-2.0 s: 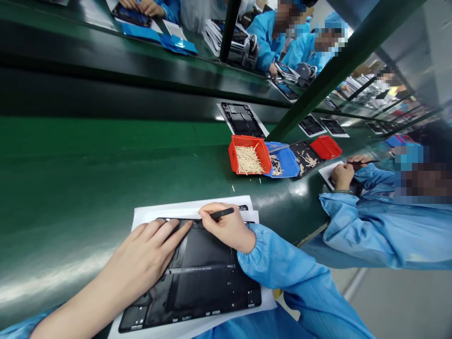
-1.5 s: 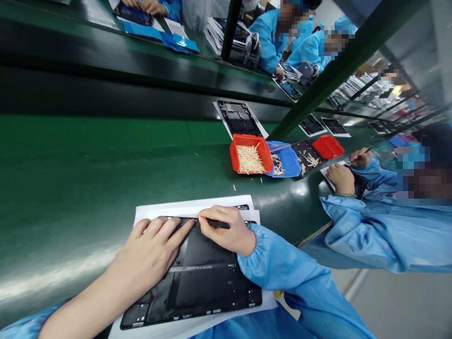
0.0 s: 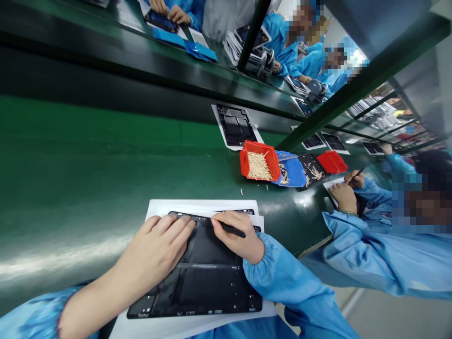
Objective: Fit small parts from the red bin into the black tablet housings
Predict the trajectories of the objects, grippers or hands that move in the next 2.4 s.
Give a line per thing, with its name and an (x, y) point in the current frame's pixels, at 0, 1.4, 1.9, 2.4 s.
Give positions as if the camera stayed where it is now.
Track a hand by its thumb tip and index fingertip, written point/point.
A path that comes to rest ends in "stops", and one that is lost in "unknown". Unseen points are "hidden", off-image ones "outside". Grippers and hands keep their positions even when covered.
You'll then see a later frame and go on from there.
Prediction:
black tweezers: (230, 229) (220, 223) (218, 226) (233, 212)
left hand: (185, 234)/(194, 224) (182, 217)/(190, 217) stops
right hand: (215, 222)/(209, 224) (201, 220)/(199, 223) (200, 223)/(195, 224) (218, 210)/(213, 212)

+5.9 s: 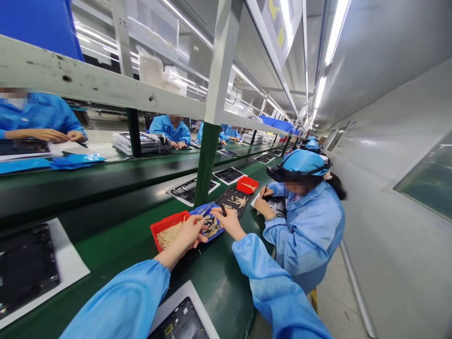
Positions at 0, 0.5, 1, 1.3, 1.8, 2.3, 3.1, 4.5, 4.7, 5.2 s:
black tweezers: (222, 210) (231, 210) (218, 219) (211, 226) (204, 236) (204, 235) (203, 237) (202, 241) (206, 235) (195, 245)
small black flexible strip: hidden (218, 216) (204, 223) (198, 227) (193, 236) (191, 235) (190, 238) (190, 241) (194, 241) (182, 261)
left hand: (209, 220)/(207, 221) (216, 213)/(214, 215) (206, 223)/(203, 234) (196, 229)/(199, 228) (191, 237)/(197, 238) (186, 234)/(187, 239) (189, 242)/(193, 240) (186, 240)/(186, 244) (178, 236)/(181, 233) (186, 261)/(179, 276)
right hand: (213, 212)/(211, 210) (222, 205)/(219, 203) (206, 219)/(205, 224) (201, 227)/(201, 232) (195, 235)/(193, 241) (195, 236)/(193, 242) (193, 238)/(193, 245) (192, 243)/(194, 250) (194, 238)/(198, 247) (185, 247)/(191, 257)

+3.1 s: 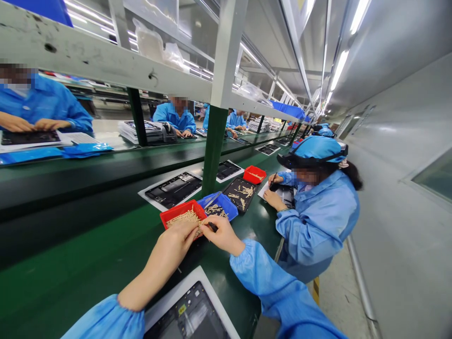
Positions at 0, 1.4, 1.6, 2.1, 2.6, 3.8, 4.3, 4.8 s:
black tweezers: (211, 226) (210, 229) (214, 224) (204, 233) (195, 247) (210, 217) (186, 267) (186, 268)
small black flexible strip: (198, 226) (198, 229) (203, 229) (191, 248) (180, 250) (151, 274) (148, 305) (149, 295)
left hand: (198, 230)/(202, 228) (195, 228)/(194, 232) (187, 224)/(190, 222) (195, 249)/(189, 262) (185, 238)/(183, 248) (142, 298)/(149, 283) (112, 331)/(138, 309) (125, 316)/(136, 300)
right hand: (201, 226)/(202, 233) (201, 231)/(203, 238) (202, 226)/(207, 235) (194, 235)/(200, 244) (188, 245)/(187, 246) (202, 215)/(198, 217) (156, 280)/(160, 286) (160, 277)/(160, 280)

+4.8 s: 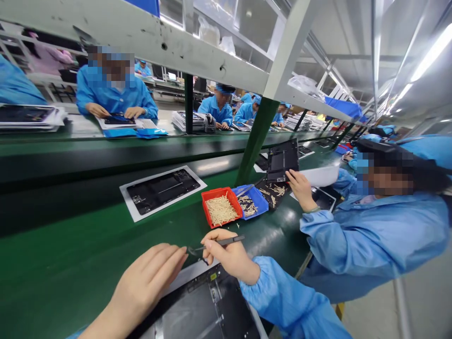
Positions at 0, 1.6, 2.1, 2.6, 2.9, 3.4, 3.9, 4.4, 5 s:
black tweezers: (223, 242) (250, 218) (207, 264) (178, 292) (176, 295) (175, 297) (176, 297) (172, 310) (185, 294)
black tablet housing with white sheet: (163, 190) hidden outside outside stops
small black flexible strip: (194, 253) (233, 220) (177, 290) (147, 316) (146, 317) (147, 315) (149, 315) hidden hidden
right hand: (204, 242)/(202, 245) (244, 212)/(240, 216) (187, 278)/(190, 279) (155, 310)/(157, 313) (155, 311)/(154, 316) (153, 311)/(151, 317) (154, 310)/(152, 316) (150, 318)/(149, 324) (164, 304)/(163, 312)

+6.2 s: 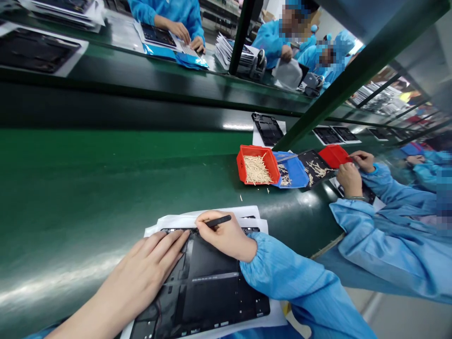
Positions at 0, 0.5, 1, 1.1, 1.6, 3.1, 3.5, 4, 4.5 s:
black tweezers: (215, 222) (211, 230) (215, 230) (215, 236) (225, 225) (226, 234) (222, 243) (226, 238) (226, 239)
left hand: (169, 256)/(188, 234) (173, 255)/(191, 233) (179, 253)/(192, 231) stops
right hand: (199, 225)/(194, 228) (197, 227)/(194, 232) (200, 228)/(196, 234) (199, 232)/(194, 237) (207, 226)/(206, 232) (207, 230)/(204, 235) (205, 240)/(198, 240) (209, 233)/(204, 236) (206, 236)/(202, 238)

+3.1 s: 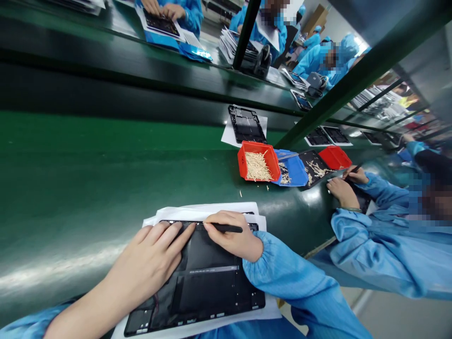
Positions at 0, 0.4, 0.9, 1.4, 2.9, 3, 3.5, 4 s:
black tweezers: (225, 228) (221, 237) (225, 232) (225, 233) (216, 229) (211, 228) stops
left hand: (178, 244)/(195, 224) (178, 244)/(193, 224) (178, 244)/(193, 225) (178, 245)/(192, 225) (179, 228)/(187, 219) (178, 228)/(186, 219) (175, 224)/(184, 223) (175, 224)/(185, 222)
right hand: (207, 224)/(203, 228) (204, 233)/(197, 232) (208, 226)/(203, 229) (205, 229)/(201, 231) (195, 228)/(192, 230) (193, 229)/(189, 231) stops

